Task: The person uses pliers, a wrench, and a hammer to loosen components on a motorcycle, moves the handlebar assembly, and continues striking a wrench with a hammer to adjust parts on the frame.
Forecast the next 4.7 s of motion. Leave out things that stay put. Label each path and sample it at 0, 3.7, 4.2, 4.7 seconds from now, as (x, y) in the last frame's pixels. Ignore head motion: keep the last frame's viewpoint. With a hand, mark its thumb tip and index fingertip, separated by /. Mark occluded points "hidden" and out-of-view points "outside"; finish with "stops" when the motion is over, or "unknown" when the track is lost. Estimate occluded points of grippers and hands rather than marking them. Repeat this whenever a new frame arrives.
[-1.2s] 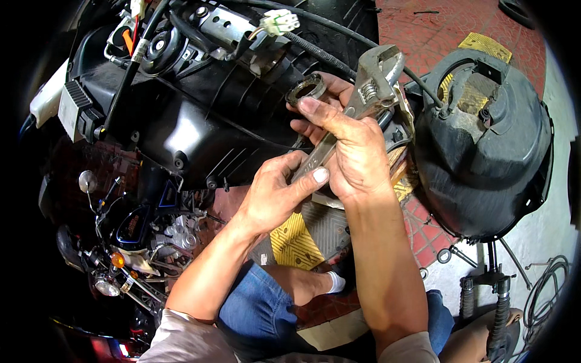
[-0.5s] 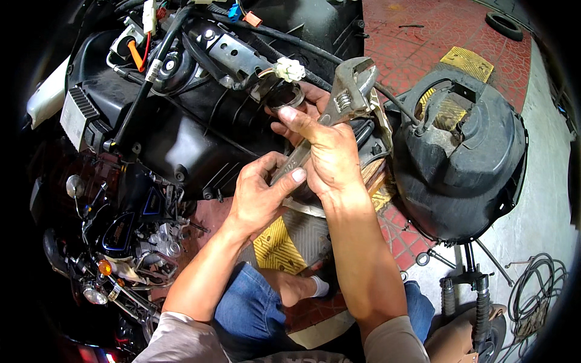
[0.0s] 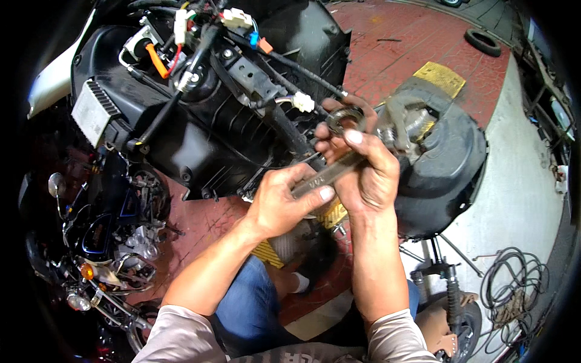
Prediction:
metal bearing ring: (346, 121) (400, 300) (380, 274) (354, 176)
right hand: (354, 134)/(347, 98) (411, 307)/(399, 290) (395, 277)/(376, 268) (352, 289)/(385, 104)

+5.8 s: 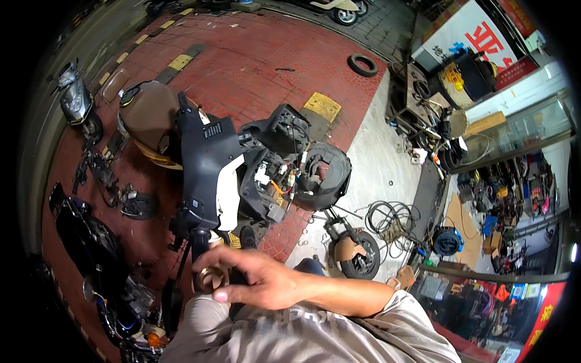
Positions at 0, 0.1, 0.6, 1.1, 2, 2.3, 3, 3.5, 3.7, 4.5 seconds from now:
metal bearing ring: (211, 278) (203, 292) (282, 292) (396, 235) (389, 213) (372, 210) hidden hidden hidden (264, 134)
white and black handlebar assembly: (212, 171) (207, 172) (282, 171) (339, 161) (349, 142) (349, 139) (325, 153) (317, 161) (321, 159) (313, 159)
left hand: (202, 205)/(212, 201) (198, 202)/(210, 198) (204, 145)/(221, 140) (274, 96)/(272, 94) (356, 111)/(345, 104) (359, 104)/(342, 89) (341, 129)/(333, 120) (323, 129)/(324, 118) (325, 130)/(327, 119) (253, 163)/(253, 159)
right hand: (217, 297)/(199, 270) (209, 312)/(191, 282) (284, 312)/(272, 281) (409, 244)/(395, 224) (396, 213)/(390, 209) (380, 211)/(375, 208) (306, 215)/(299, 217) (289, 222)/(285, 221) (290, 224)/(287, 222) (257, 141)/(260, 130)

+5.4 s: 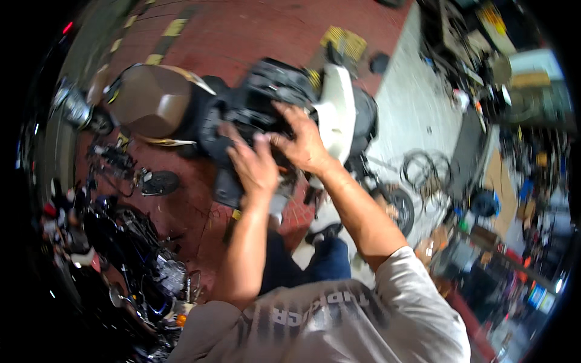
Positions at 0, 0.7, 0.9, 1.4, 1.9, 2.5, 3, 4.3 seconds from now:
wooden-handled ball-peen hammer: hidden (343, 226) (342, 222) (389, 210) (232, 121) (230, 115) (234, 119) (236, 125)
left hand: (262, 133)/(227, 123) (211, 117)/(198, 103) (216, 121)/(199, 107) (258, 134)/(224, 121) (260, 134)/(232, 126) (264, 141)/(244, 140) (269, 142)/(255, 145) (266, 145)/(247, 141)
right hand: (272, 137)/(278, 105) (341, 230)/(344, 234) (337, 230)/(339, 232) (387, 224)/(388, 211) (234, 136)/(220, 106) (226, 124)/(215, 108) (228, 128)/(217, 110) (230, 133)/(233, 125)

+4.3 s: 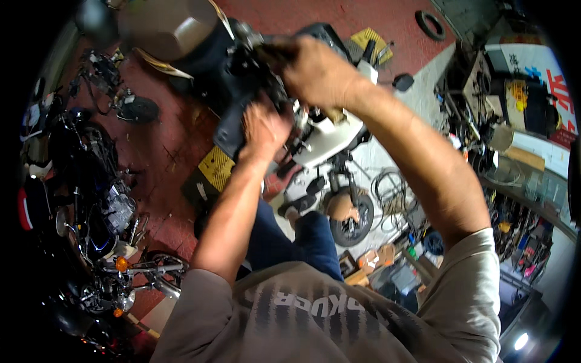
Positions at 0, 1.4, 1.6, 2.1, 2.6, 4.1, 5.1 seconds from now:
wooden-handled ball-peen hammer: (277, 68) (339, 75) (326, 91) (334, 99) (341, 91) (332, 81) (273, 58)
left hand: (287, 103)/(269, 91) (292, 93)/(282, 75) (286, 94)/(271, 80) (284, 92)/(270, 81) (287, 96)/(276, 78) (292, 99)/(266, 75) (302, 89)/(278, 84)
right hand: (277, 69)/(278, 65) (290, 39)/(284, 46) (273, 62)/(274, 63) (281, 65)/(271, 71) (284, 57)/(267, 47) (286, 55)/(278, 66) (272, 57)/(263, 50)

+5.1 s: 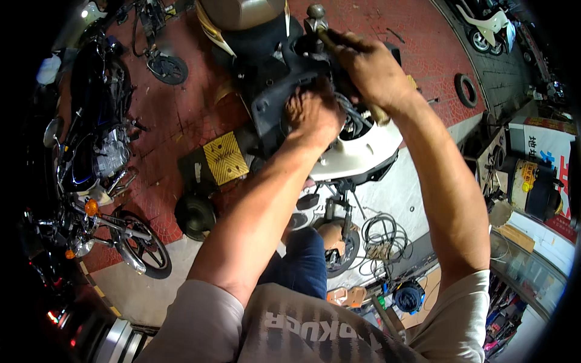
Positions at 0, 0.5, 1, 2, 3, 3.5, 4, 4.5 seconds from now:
adjustable wrench: hidden hidden hidden hidden hidden (373, 182) (344, 104) (330, 106)
wooden-handled ball-peen hammer: (338, 53) (344, 53) (370, 62) (334, 265) (320, 269) (410, 286) (467, 213) (458, 120)
left hand: (347, 98)/(325, 84) (345, 101)/(323, 77) (340, 97)/(322, 72) (301, 236)/(301, 234) (292, 234)/(292, 230) (377, 202)/(376, 207) (350, 99)/(359, 109) (336, 104)/(352, 109)
right hand: (340, 50)/(330, 43) (347, 56)/(333, 44) (368, 59)/(359, 48) (341, 264)/(338, 263) (324, 268)/(319, 270) (401, 288)/(398, 292) (459, 239)/(454, 221) (470, 161)/(457, 139)

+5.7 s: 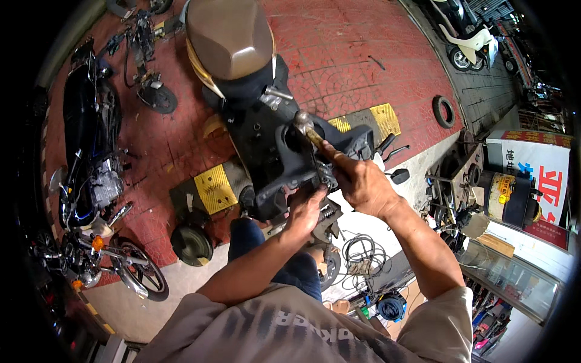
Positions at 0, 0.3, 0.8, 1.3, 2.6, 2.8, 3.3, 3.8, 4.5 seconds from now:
adjustable wrench: (322, 186) (313, 182) (311, 180) (308, 184) (298, 210) (297, 232) (306, 240) (326, 231) (329, 202)
wooden-handled ball-peen hammer: (321, 145) (330, 95) (330, 123) (310, 130) (403, 233) (376, 254) (353, 274) (361, 251) (409, 238)
left hand: (320, 187)/(325, 183) (313, 186)/(319, 188) (316, 186)/(323, 191) (313, 187)/(319, 189) (300, 219)/(301, 225) (298, 241)/(297, 246) (309, 253)/(309, 254) (335, 245)/(335, 253) (332, 191)/(340, 200)
right hand: (338, 168)/(327, 139) (348, 138)/(339, 102) (347, 148)/(338, 117) (333, 151)/(323, 124) (380, 242)/(379, 244) (367, 255)/(361, 261) (350, 272)/(346, 277) (357, 254)/(354, 261) (398, 253)/(399, 247)

